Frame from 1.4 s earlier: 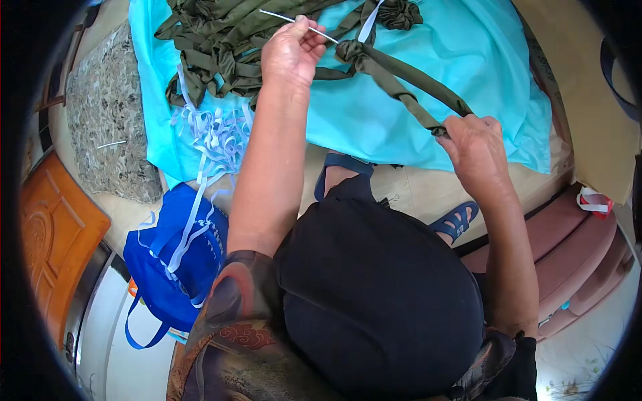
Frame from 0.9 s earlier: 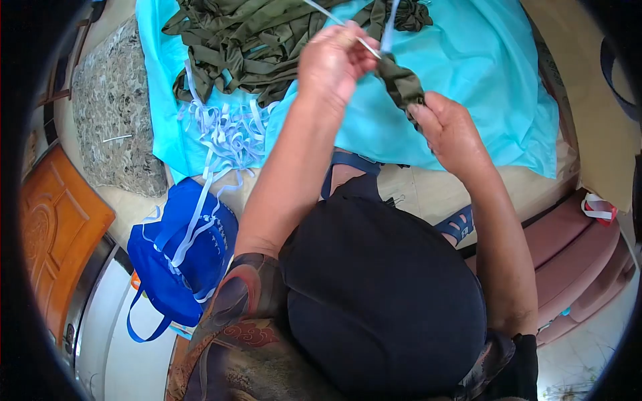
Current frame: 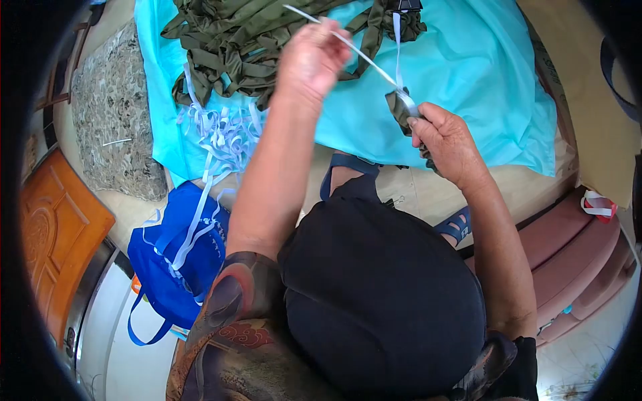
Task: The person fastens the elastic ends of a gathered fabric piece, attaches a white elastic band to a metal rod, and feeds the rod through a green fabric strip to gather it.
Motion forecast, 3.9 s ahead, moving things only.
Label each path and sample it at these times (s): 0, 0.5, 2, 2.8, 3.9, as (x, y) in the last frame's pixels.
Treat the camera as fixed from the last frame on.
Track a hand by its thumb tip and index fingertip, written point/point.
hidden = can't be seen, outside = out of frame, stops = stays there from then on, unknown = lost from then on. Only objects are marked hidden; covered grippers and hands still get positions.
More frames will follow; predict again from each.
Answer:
green fabric strip: (409, 120) (396, 119) (377, 102) (428, 92) (443, 86)
thin metal rod: (346, 42) (290, 27) (325, 30) (377, 14) (397, 18)
white elastic band: (398, 52) (386, 55) (354, 75) hidden hidden
left hand: (326, 22)/(336, 27) (351, 57)/(362, 62) (328, 96)/(362, 63) (417, 105)/(423, 69) (443, 102)/(434, 72)
right hand: (412, 127)/(416, 132) (398, 160)/(400, 124) (410, 120)/(405, 125) (426, 86)/(422, 94) (428, 105)/(446, 45)

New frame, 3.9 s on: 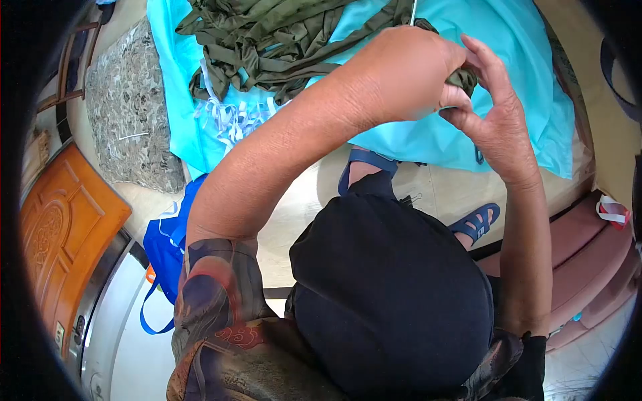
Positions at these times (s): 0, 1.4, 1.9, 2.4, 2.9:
green fabric strip: (461, 84) (494, 113) (465, 108) (479, 124) (482, 129)
thin metal rod: (414, 14) (240, 21) (261, 47) (286, 52) (315, 51)
white elastic band: hidden (425, 68) (399, 75) (420, 79) (437, 96)
left hand: (461, 101)/(452, 70) (318, 47)/(309, 44) (343, 54)/(338, 51) (364, 58)/(356, 54) (398, 72)/(398, 60)
right hand: (446, 103)/(464, 42) (489, 113)/(494, 108) (455, 113)/(459, 99) (468, 122)/(472, 111) (474, 128)/(473, 117)

